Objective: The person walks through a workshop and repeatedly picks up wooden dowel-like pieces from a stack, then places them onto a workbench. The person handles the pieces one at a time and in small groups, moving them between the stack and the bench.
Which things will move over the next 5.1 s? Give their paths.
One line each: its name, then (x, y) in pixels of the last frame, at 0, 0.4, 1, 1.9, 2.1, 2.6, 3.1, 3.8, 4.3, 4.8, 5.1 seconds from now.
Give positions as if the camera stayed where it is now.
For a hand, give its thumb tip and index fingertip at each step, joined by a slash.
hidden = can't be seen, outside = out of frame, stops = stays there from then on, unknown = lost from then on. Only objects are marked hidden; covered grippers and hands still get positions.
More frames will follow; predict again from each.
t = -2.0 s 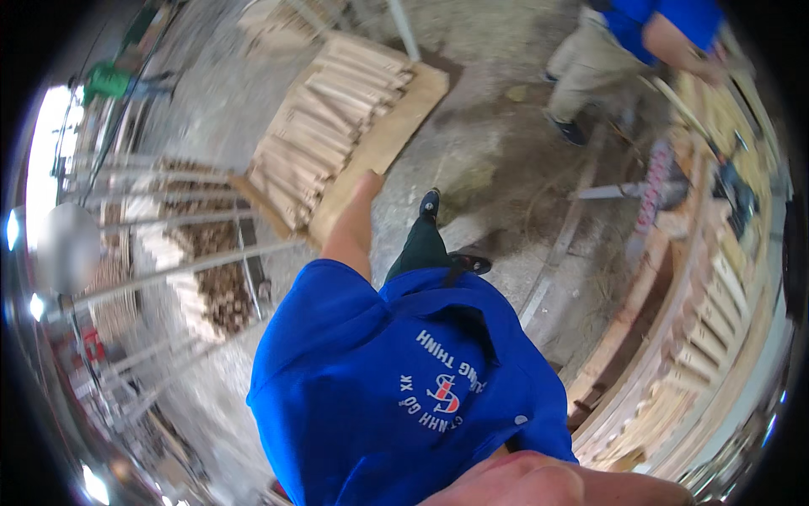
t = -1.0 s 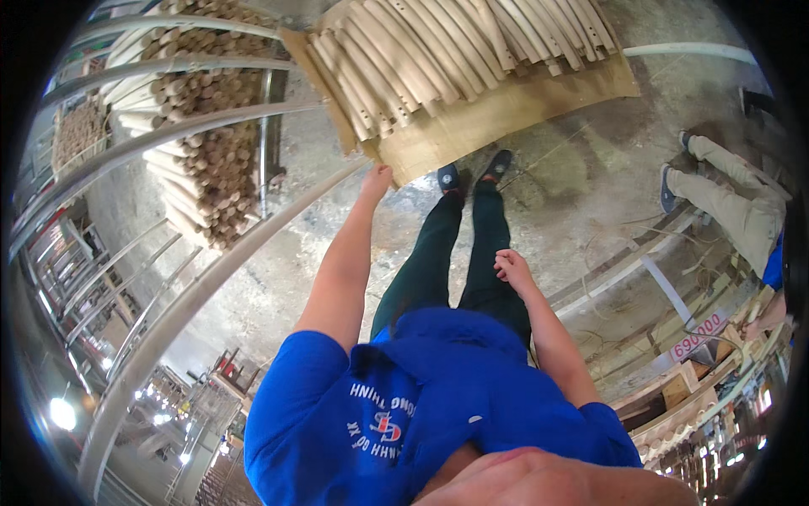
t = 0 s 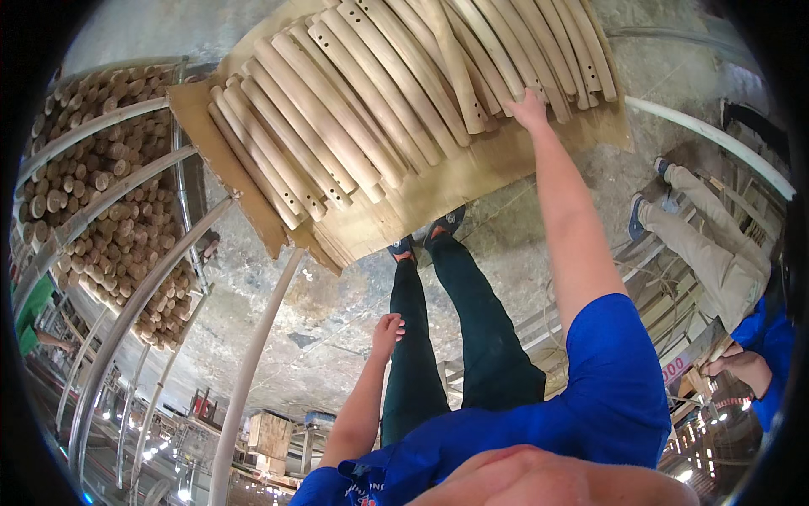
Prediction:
curved wooden dowel with holes: (503, 53) (450, 124) (391, 223) (410, 208) (395, 219) (398, 210) (406, 214) (381, 224) (374, 217) (335, 244) (369, 214)
curved wooden dowel with holes: hidden hidden (501, 65) (445, 82) (408, 86) stops
curved wooden dowel with holes: hidden hidden hidden hidden hidden (541, 65) (526, 83) (491, 143) (489, 146) (494, 141) (496, 138)
left hand: (399, 313)/(402, 312) (421, 250)/(427, 245) (402, 287)/(406, 287) (408, 276)/(426, 278) (399, 286)/(418, 289) (403, 285)/(420, 287) (406, 279)/(433, 282) (368, 278)/(404, 275) (360, 286)/(357, 273) (302, 300)/(280, 287) (360, 223)/(334, 202)
right hand: (508, 100)/(529, 86) (445, 231)/(447, 223) (517, 124)/(535, 116) (451, 183)/(452, 187) (487, 139)/(486, 143) (544, 105)/(564, 107) (551, 131)/(521, 128) (504, 206)/(485, 210) (510, 213)/(484, 210) (517, 203)/(496, 207) (489, 220)/(491, 214)

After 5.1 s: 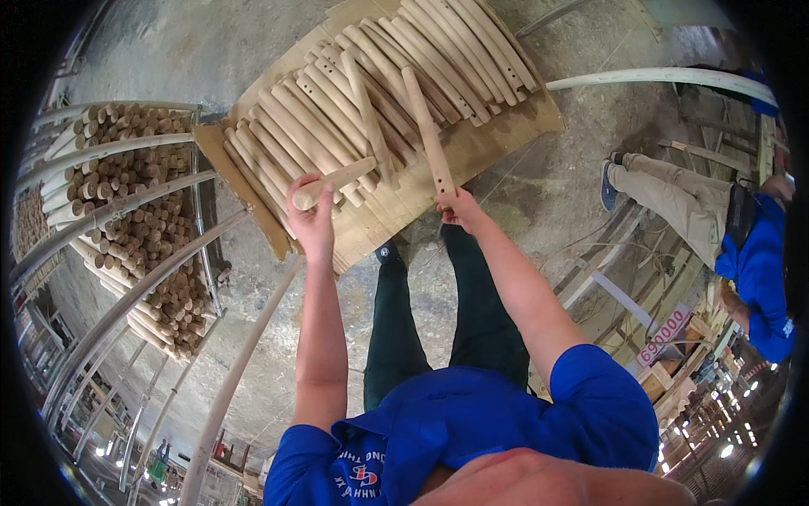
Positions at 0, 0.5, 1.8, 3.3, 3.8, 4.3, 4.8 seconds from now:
curved wooden dowel with holes: (336, 181) (357, 164) (428, 272) (427, 251) (411, 258) (411, 257) (415, 251)
curved wooden dowel with holes: (430, 135) (472, 78) (482, 45) (489, 43) (505, 46) stops
left hand: (331, 185)/(315, 176) (391, 161)/(373, 160) (449, 273)/(431, 274) (445, 256)/(432, 256) (431, 261)/(414, 260) (434, 262)/(417, 263) (436, 258)/(422, 259)
right hand: (437, 197)/(440, 195) (502, 160)/(501, 152) (489, 94)/(497, 85) (475, 94)/(488, 88) (510, 103)/(511, 101) (516, 91)/(510, 95) (497, 103)/(495, 109)

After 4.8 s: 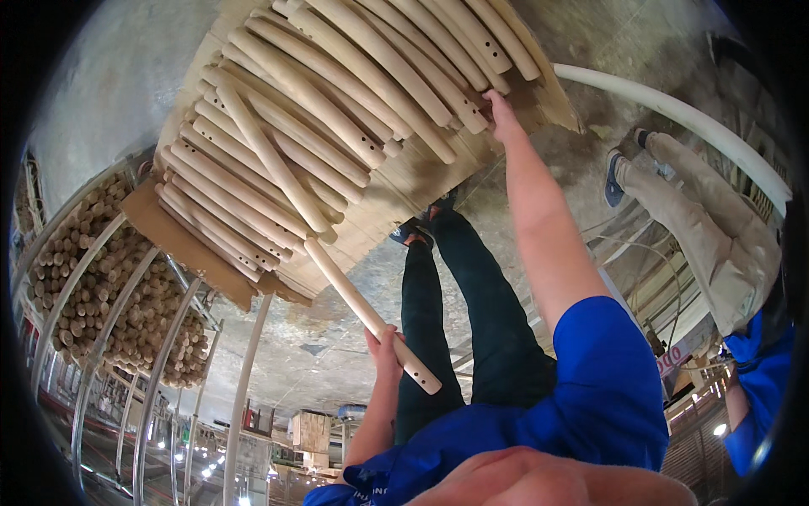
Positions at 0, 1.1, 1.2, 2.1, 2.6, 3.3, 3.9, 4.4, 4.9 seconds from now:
curved wooden dowel with holes: (370, 318) (400, 340) (405, 344) (337, 340) (301, 375) (318, 393) (367, 390) (363, 364) (347, 366)
curved wooden dowel with holes: (442, 57) (466, 105) (464, 99) (350, 341) (343, 392) (323, 375) (462, 305) (473, 193) (360, 105)
left hand: (393, 328)/(380, 323) (409, 343)/(406, 338) (412, 345)/(412, 340) (351, 355)/(370, 336) (288, 383)/(329, 367) (311, 415)/(323, 369) (379, 392)/(406, 385) (396, 381)/(398, 370) (362, 391)/(373, 370)
right hand: (477, 92)/(475, 97) (515, 142)/(509, 150) (504, 148)/(500, 153) (445, 407)/(428, 372) (450, 433)/(427, 409) (423, 425)/(399, 402) (494, 337)/(495, 324) (509, 252)/(512, 239) (412, 229)/(416, 205)

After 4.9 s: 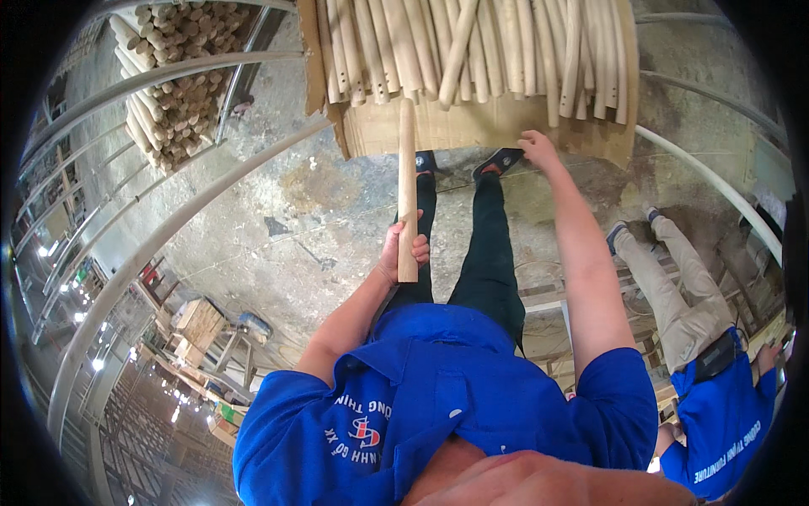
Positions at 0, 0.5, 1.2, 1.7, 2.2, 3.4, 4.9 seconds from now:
curved wooden dowel with holes: (407, 190) (384, 211) (396, 169) (505, 155) (576, 340) (470, 492) (478, 483)
curved wooden dowel with holes: (460, 44) (456, 38) (516, 89) (578, 343) (532, 453) outside outside
left hand: (403, 220)/(421, 212) (376, 239)/(394, 238) (389, 241)/(383, 202) (417, 234)/(433, 178) (467, 336)/(504, 321) (462, 475)/(469, 480) (486, 469)/(473, 467)
right hand: (516, 139)/(522, 132) (437, 103)/(463, 86) (502, 152)/(494, 144) (511, 309)/(503, 281) (458, 399)/(469, 386) (456, 470)/(459, 459) (448, 465)/(458, 468)

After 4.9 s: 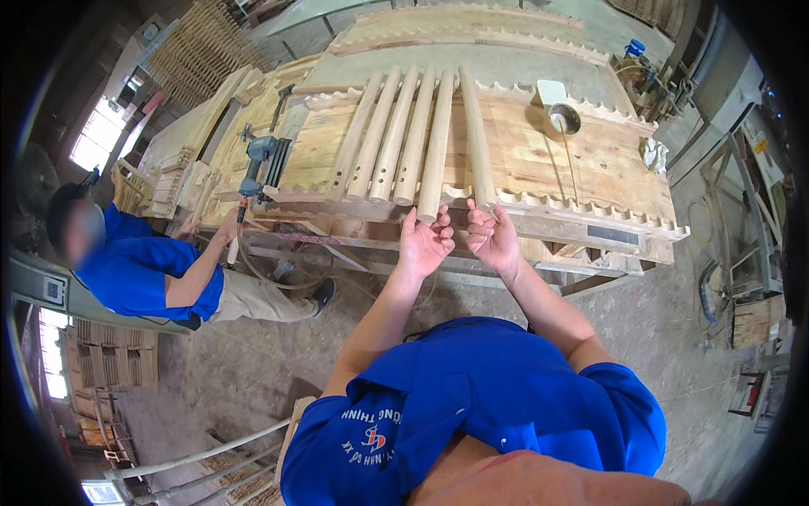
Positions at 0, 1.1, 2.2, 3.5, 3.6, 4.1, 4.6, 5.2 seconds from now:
curved wooden dowel with holes: (477, 137) (458, 144) (453, 145) (445, 231) (420, 263) (336, 468) outside outside
left hand: (415, 206)/(441, 207) (423, 207)/(442, 213) (426, 202)/(427, 208) (460, 468)/(463, 471) (489, 459)/(494, 460) (444, 488)/(446, 484) (434, 488)/(439, 483) (446, 485)/(453, 478)
right hand: (498, 198)/(474, 204) (485, 202)/(460, 210) (464, 202)/(454, 215) (444, 169)/(436, 179) (414, 202)/(406, 208) (392, 416)/(383, 410) (393, 490)/(391, 485) (348, 476)/(346, 473)

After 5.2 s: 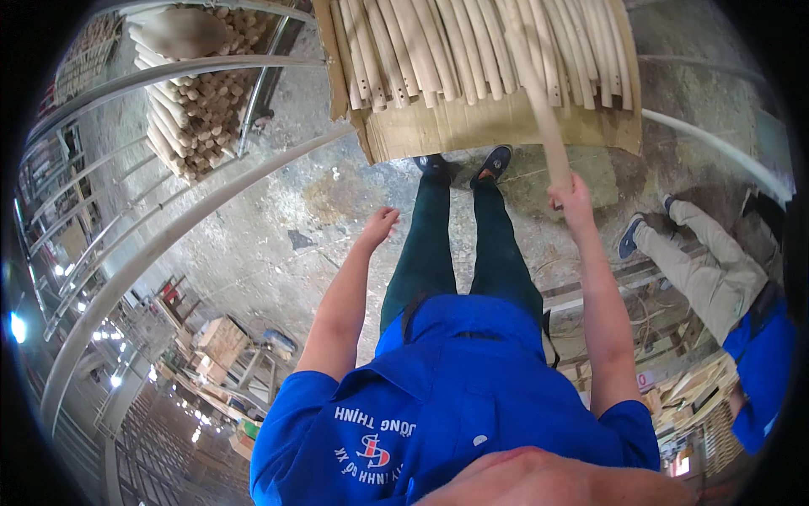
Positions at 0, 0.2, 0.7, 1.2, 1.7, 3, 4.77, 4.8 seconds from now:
curved wooden dowel with holes: (541, 108) (539, 56) (528, 29) (508, 27) (508, 27) hidden hidden hidden
curved wooden dowel with holes: hidden hidden (381, 72) (398, 69) (395, 60) (403, 55) (561, 278) (570, 292)
left hand: (398, 209)/(397, 211) (412, 167)/(411, 171) (395, 111)/(397, 114) (415, 87)/(418, 96) (402, 83)/(412, 85) (405, 78)/(407, 85) (472, 173)/(501, 150) (493, 175)/(525, 157)
right hand: (551, 186)/(554, 179) (551, 125)/(554, 121) (544, 82)/(558, 69) (445, 103)/(448, 105) (436, 80)/(441, 86) (521, 116)/(522, 118) (617, 360)/(602, 340) (606, 377)/(590, 360)

